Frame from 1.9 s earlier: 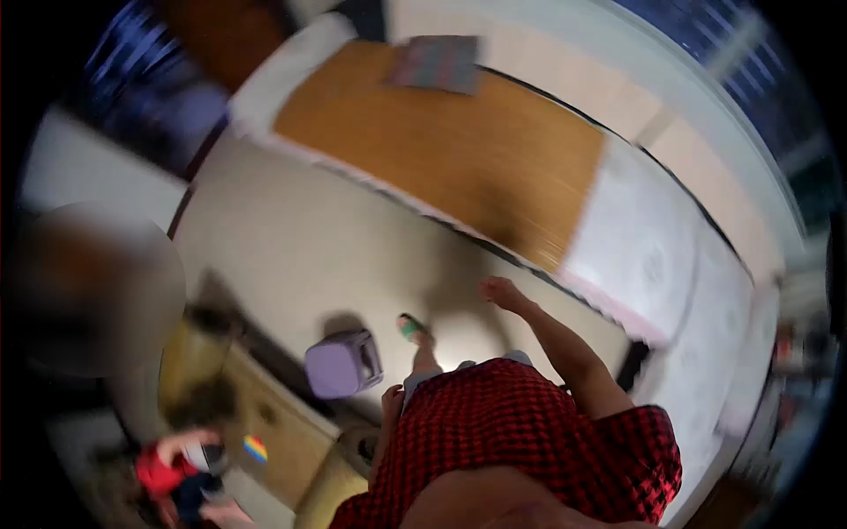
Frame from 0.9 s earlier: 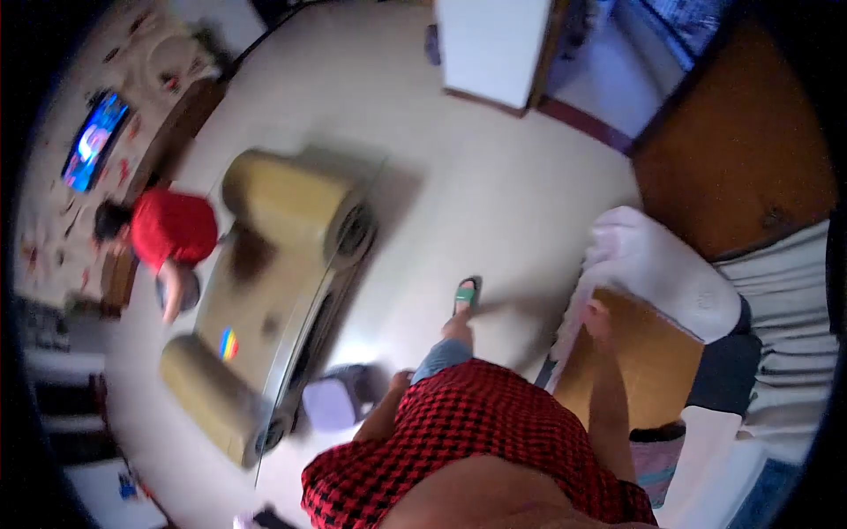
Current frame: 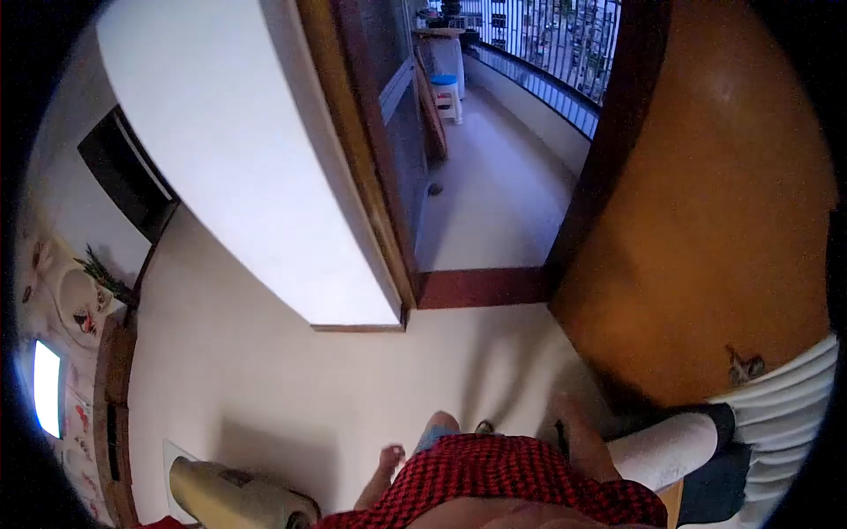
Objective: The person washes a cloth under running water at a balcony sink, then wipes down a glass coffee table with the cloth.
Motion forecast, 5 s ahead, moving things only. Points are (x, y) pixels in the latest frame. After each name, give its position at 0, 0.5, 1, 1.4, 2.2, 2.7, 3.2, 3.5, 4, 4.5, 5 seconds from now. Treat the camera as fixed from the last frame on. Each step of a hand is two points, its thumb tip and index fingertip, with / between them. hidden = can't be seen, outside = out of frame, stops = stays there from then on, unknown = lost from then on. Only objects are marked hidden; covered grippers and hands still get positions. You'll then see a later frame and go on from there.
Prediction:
left hand: (398, 442)/(398, 437) (410, 276)/(411, 278) (444, 182)/(445, 186) (445, 184)/(445, 189) (471, 113)/(471, 116) (462, 85)/(462, 86) (474, 50)/(473, 51) (466, 39)/(465, 39) (463, 30)/(463, 30) (461, 34)/(460, 34) (461, 41)/(460, 43)
right hand: (546, 393)/(546, 396) (529, 278)/(531, 283) (549, 218)/(549, 223) (511, 138)/(510, 139) (525, 101)/(525, 103) (518, 95)/(519, 98) (512, 74)/(513, 75) (490, 61)/(489, 62) (496, 57)/(496, 58) (475, 50)/(474, 51) (446, 34)/(444, 33)

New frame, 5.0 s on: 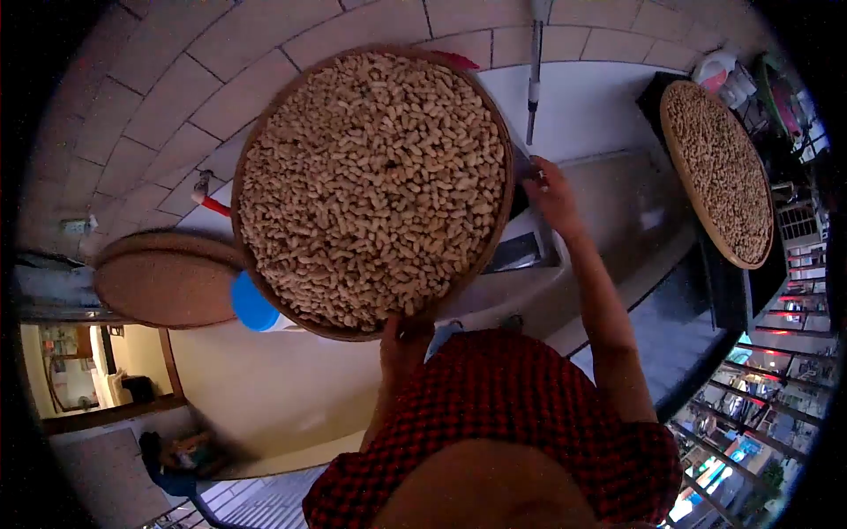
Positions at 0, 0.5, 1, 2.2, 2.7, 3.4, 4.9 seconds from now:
gray and pink patterned cloth: (524, 172) (557, 192) (657, 295) (779, 310) (797, 250) (781, 207) (773, 197)
left hand: (394, 318)/(415, 308) (396, 323)/(410, 307) (395, 320)/(401, 301) (674, 171)/(667, 175) (691, 159)/(681, 166) (689, 158)/(676, 159) (779, 191)/(780, 189)
right hand: (534, 180)/(536, 163) (598, 206)/(602, 206) (675, 313)/(671, 303) (806, 326)/(805, 325) (815, 256)/(818, 257) (797, 201)/(796, 200) (766, 207)/(767, 203)

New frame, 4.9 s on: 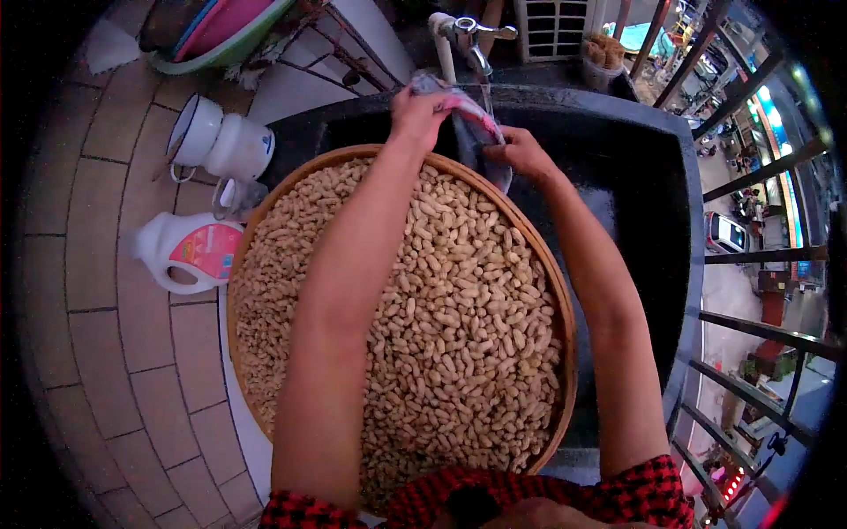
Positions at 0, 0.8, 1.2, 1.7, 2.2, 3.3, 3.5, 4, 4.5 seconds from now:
gray and pink patterned cloth: (467, 119) (504, 130) (502, 137) (488, 128) (500, 110) (501, 114) (499, 131) (491, 131) (501, 112)
left hand: (449, 91)/(447, 78) (475, 106)/(483, 110) (520, 131)/(513, 126) (498, 139)/(486, 119) (469, 94)/(491, 105) (488, 86)/(485, 94) (487, 97)/(489, 107) (473, 93)/(471, 101) (474, 86)/(487, 93)
right hand: (489, 149)/(483, 137) (520, 110)/(509, 108) (504, 110)/(495, 114) (499, 109)/(492, 110) (503, 107)/(519, 94) (498, 115)/(503, 104) (494, 135)/(499, 118) (487, 96)/(484, 112) (499, 113)/(506, 94)

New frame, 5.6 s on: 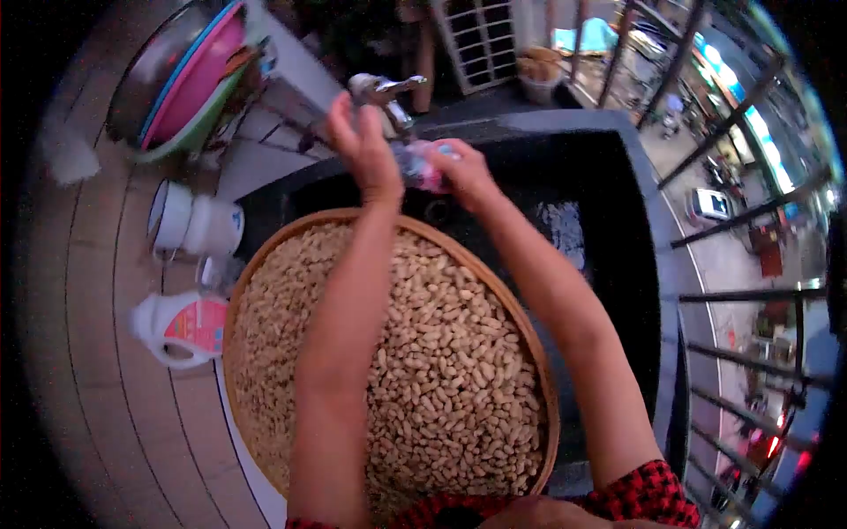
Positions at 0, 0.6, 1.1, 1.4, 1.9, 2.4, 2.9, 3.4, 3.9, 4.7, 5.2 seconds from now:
gray and pink patterned cloth: (422, 165) (554, 249) (591, 316) (600, 357) (613, 384) (619, 411) (618, 416) (602, 414) (616, 494) outside outside
chrome faucet handle: (400, 85) (385, 95) (389, 102) stops
left hand: (369, 106)/(354, 92) (450, 128)/(438, 100) (577, 264)/(586, 271) (608, 316)/(603, 321) (632, 409)/(643, 401) (626, 452)/(621, 449) (622, 443)/(621, 437) (629, 430)/(635, 419) (626, 492)/(632, 482) outside outside
right hand: (426, 150)/(429, 150) (555, 237)/(555, 233) (595, 329)/(607, 307) (629, 343)/(623, 333) (625, 368)/(617, 362) (587, 400)/(588, 410) (581, 405)/(589, 408) (570, 390)/(576, 385) (635, 469)/(621, 449) outside outside

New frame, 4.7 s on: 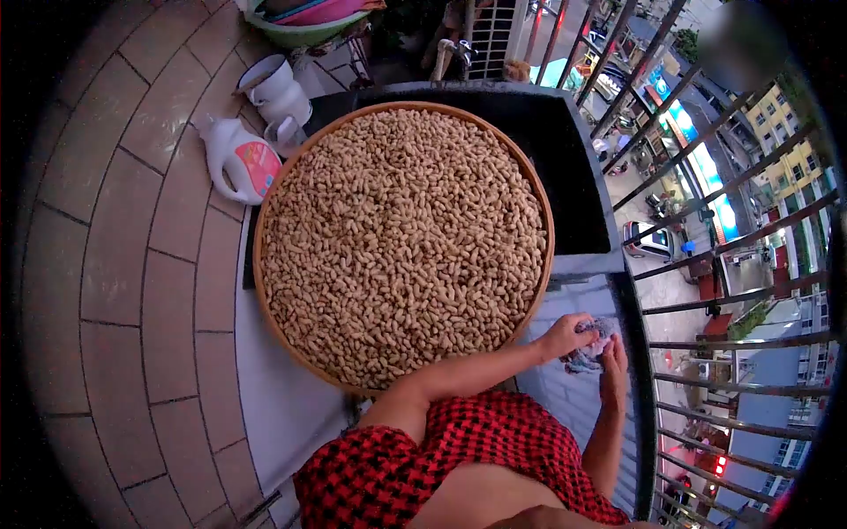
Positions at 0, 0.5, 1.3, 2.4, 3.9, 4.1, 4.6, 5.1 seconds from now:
gray and pink patterned cloth: (590, 344) (506, 379) (383, 471) outside outside outside outside hidden
left hand: (598, 339)/(597, 331) (494, 376)/(498, 360) (354, 484)/(357, 473) outside outside outside outside unknown
right hand: (607, 344)/(607, 333) (568, 357)/(561, 355) (434, 412)/(418, 410) outside outside outside outside unknown

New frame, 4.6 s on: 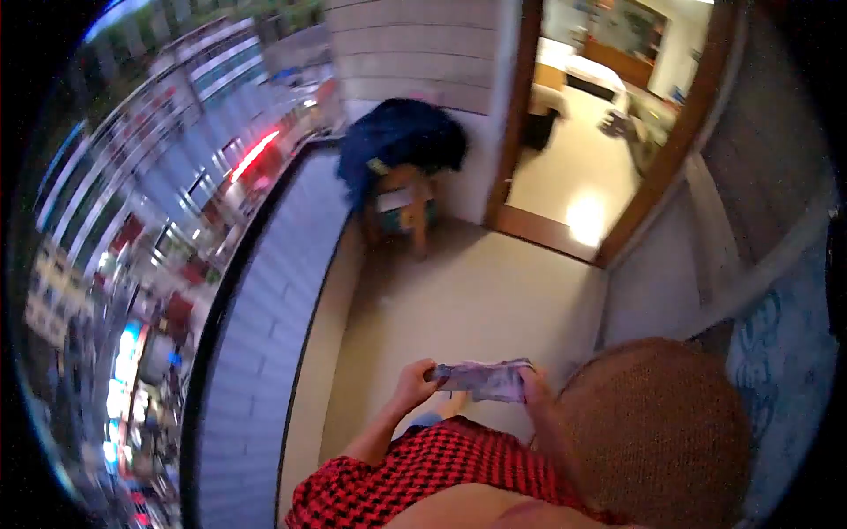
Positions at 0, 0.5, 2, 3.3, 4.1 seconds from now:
gray and pink patterned cloth: (482, 380) (599, 238) (643, 134) (670, 149) (658, 127)
left hand: (445, 381)/(437, 376) (591, 247)/(597, 240) (572, 140)/(569, 143) (617, 117)/(616, 119) (647, 118)/(646, 118)
right hand: (516, 371)/(510, 372) (602, 246)/(594, 241) (646, 133)/(647, 134) (669, 146)/(674, 152) (653, 124)/(657, 126)

